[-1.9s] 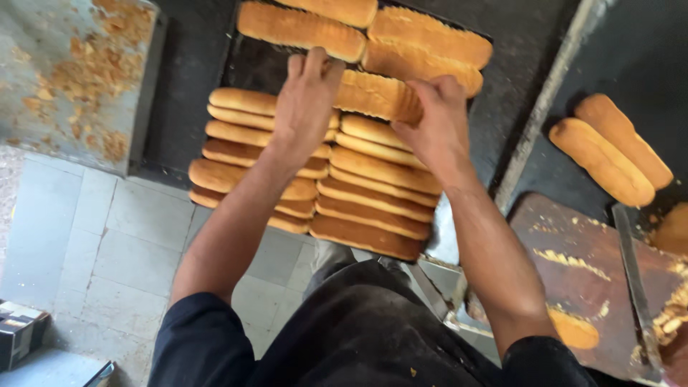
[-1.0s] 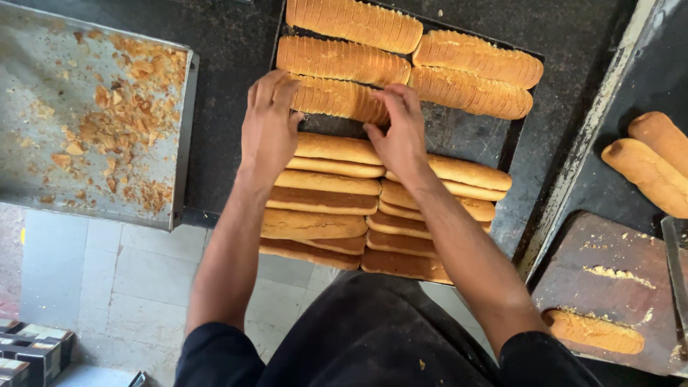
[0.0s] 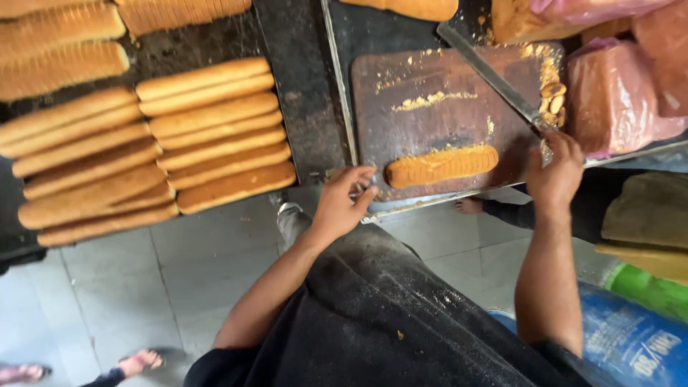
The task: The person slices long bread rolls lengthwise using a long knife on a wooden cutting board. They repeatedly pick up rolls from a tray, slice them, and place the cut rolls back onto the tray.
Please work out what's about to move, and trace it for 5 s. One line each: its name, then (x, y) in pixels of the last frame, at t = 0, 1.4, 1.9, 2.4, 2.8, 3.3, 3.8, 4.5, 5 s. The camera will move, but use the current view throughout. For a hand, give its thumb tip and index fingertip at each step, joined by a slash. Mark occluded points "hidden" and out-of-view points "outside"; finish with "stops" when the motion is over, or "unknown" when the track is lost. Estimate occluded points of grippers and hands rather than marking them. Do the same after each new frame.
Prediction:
sliced golden bread roll: (442, 167) (448, 164) (451, 164) (454, 164) (455, 164) (453, 164) (454, 161) (460, 163) (463, 166)
long steel knife: (501, 86) (402, 169) (402, 174) (400, 172) (399, 155) (399, 169) (395, 171) (403, 184) (403, 182)
left hand: (375, 190)/(372, 169) (395, 178)/(393, 165) (393, 177)/(391, 167) (394, 175)/(392, 169) (394, 175)/(392, 169) (389, 174)/(390, 170) (391, 172)/(392, 168) (396, 173)/(399, 168) (402, 174)/(403, 169)
right hand: (532, 153)/(543, 139) (411, 233)/(415, 234) (410, 249)/(416, 248) (405, 245)/(412, 243) (403, 223)/(410, 223) (406, 232)/(413, 233) (403, 246)/(411, 242) (405, 249)/(413, 248) (404, 244)/(411, 241)

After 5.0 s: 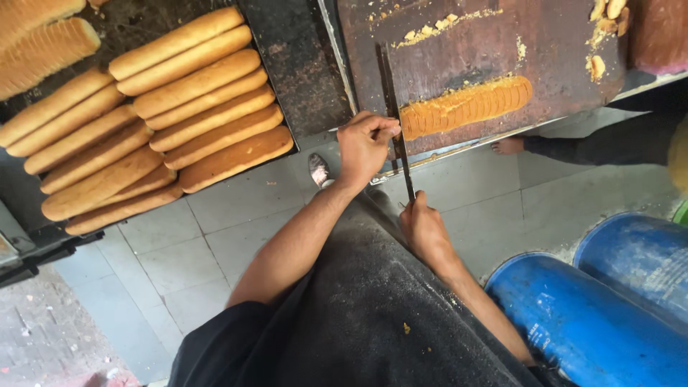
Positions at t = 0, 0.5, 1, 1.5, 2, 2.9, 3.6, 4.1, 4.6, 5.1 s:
sliced golden bread roll: (466, 108) (457, 113) (457, 113) (459, 110) (357, 94) (181, 18) (175, 14) stops
long steel knife: (400, 134) (598, 37) (508, 1) outside stops
long golden bread roll: (54, 106) (54, 106) (54, 106) (54, 106) (54, 106) (54, 106) (54, 106) (54, 106) (69, 132) (94, 133)
long golden bread roll: (175, 42) (175, 42) (175, 42) (175, 42) (175, 42) (175, 42) (175, 42) (175, 42) (172, 60) (188, 55)
left hand: (394, 125)/(395, 120) (494, 68)/(495, 31) (418, 157)/(388, 87) (404, 132)/(407, 104) (318, 113)/(314, 89) (168, 59)/(148, 22) (199, 39)/outside (125, 21)/outside (90, 127)/(63, 111) (110, 129)/(96, 114)
right hand: (408, 203)/(416, 200) (548, 149)/(556, 153) (532, 83)/(555, 65) (488, 128)/(484, 84) (398, 108)/(387, 64) (229, 26)/outside outside/(141, 4) (153, 24)/outside (171, 73)/(157, 47) (193, 69)/(171, 42)

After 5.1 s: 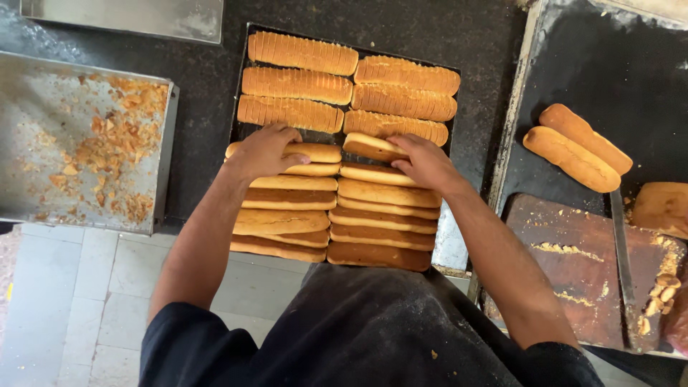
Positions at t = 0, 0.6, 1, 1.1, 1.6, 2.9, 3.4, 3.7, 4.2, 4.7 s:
long steel knife: (622, 258) (622, 258) (622, 258) (622, 258) (622, 258) (622, 258) (622, 258) (623, 259) (514, 286) (577, 276)
long golden bread roll: (284, 152) (288, 155) (300, 177) (322, 203) (384, 242) (465, 273) (467, 281) (465, 303) (452, 326) (406, 316)
long golden bread roll: (389, 152) (442, 148) (484, 209) (467, 223) (422, 269) (526, 318) (475, 296) (482, 313) (471, 327) (424, 315)
left hand: (307, 161)/(296, 142) (308, 174)/(292, 149) (316, 168)/(315, 168) (333, 186)/(338, 190) (389, 234)/(405, 226) (492, 271)/(481, 268) (488, 287)/(490, 277) (488, 300)/(486, 287) (469, 318)/(469, 301) (421, 301)/(427, 293)
right hand: (392, 163)/(389, 140) (448, 170)/(460, 146) (483, 230)/(501, 210) (470, 242)/(485, 222) (411, 284)/(407, 278) (510, 324)/(518, 318) (592, 341)/(607, 335) (633, 332)/(655, 322) (544, 361)/(542, 347) (562, 345)/(572, 327)

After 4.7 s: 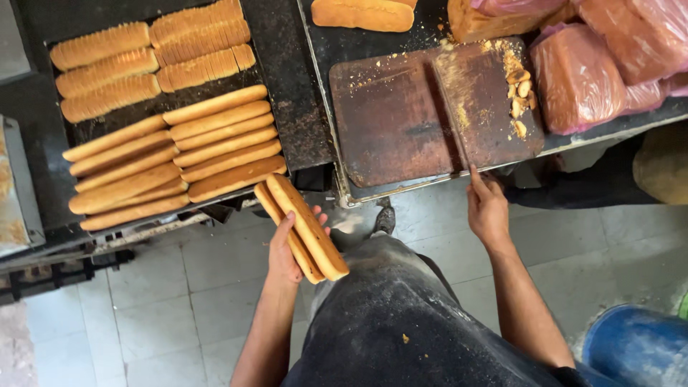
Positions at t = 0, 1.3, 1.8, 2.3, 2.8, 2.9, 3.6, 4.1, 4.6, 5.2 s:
long steel knife: (454, 124) (450, 113) (444, 119) (449, 125) (455, 132) (453, 132) (489, 127) (450, 134) (446, 139) (442, 144)
long golden bread roll: (289, 233) (372, 150) (384, 150) (393, 151) (407, 147) stops
long golden bread roll: (307, 226) (389, 134) (400, 127) (399, 128) (403, 123) (402, 123) (394, 124) (389, 130) stops
left hand: (290, 213)/(307, 206) (379, 146)/(371, 143) (392, 171)/(373, 168) (409, 170)/(415, 116) (400, 178)/(374, 115) (400, 175)/(372, 115) (430, 137)/(413, 107) (446, 115)/(439, 102) stops
right hand: (463, 193)/(463, 172) (494, 172)/(496, 149) (488, 175)/(488, 152) (472, 193)/(472, 173) (463, 201)/(469, 178) (461, 202)/(467, 180) (489, 183)/(495, 178) (460, 173)/(466, 179) (455, 192)/(462, 193) (456, 207)/(463, 208)

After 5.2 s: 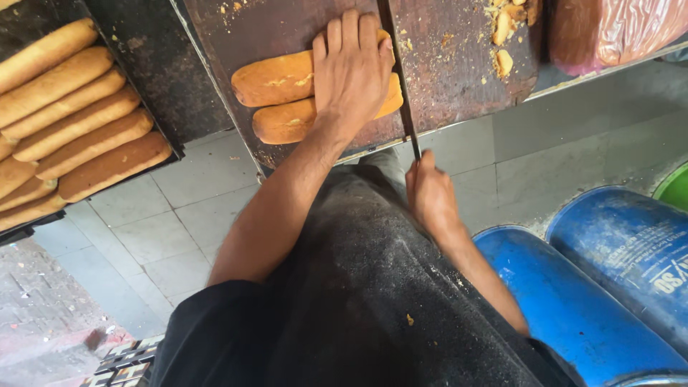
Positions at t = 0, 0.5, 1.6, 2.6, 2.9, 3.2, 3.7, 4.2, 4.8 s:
long steel knife: (401, 75) (398, 68) (395, 80) (391, 72) (395, 98) (386, 64) (388, 72) (398, 70) (390, 81)
left hand: (388, 48)/(374, 25) (383, 46)/(373, 21) (377, 43)/(368, 23) (373, 47)/(365, 27) (375, 48)/(364, 29) (376, 50)/(367, 30) (374, 46)/(367, 32) (369, 46)/(362, 31) (372, 46)/(361, 23)
right hand: (415, 169)/(424, 168) (408, 148)/(417, 150) (404, 172)/(414, 163) (401, 151)/(410, 152) (407, 186)/(417, 180) (399, 157)/(409, 150) (397, 167)/(409, 153) (404, 147)/(414, 147) (397, 171)/(408, 161)

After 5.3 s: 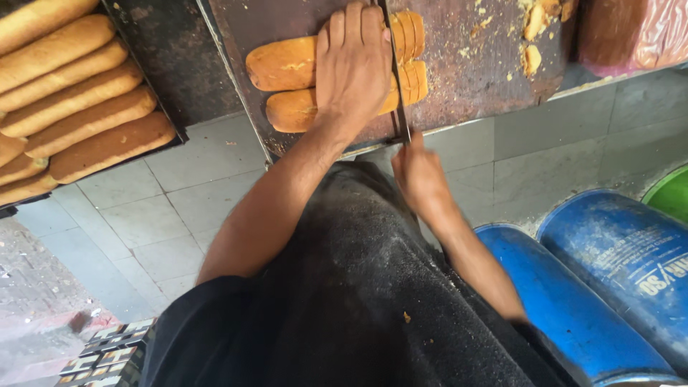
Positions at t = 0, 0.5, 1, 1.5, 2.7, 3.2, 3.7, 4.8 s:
long steel knife: (396, 62) (397, 57) (397, 78) (396, 93) (395, 78) (396, 91) (391, 96) (384, 78)
left hand: (386, 36)/(379, 16) (380, 36)/(376, 17) (381, 41)/(372, 15) (380, 37)/(370, 14) (379, 37)/(369, 20) (378, 34)/(371, 14) (376, 32)/(367, 16) (372, 38)/(365, 17)
right hand: (401, 160)/(412, 146) (406, 146)/(416, 141) (406, 173)/(417, 167) (404, 182)/(415, 173) (404, 171)/(414, 167) (402, 178)/(414, 171) (395, 186)/(406, 179) (397, 170)/(407, 164)

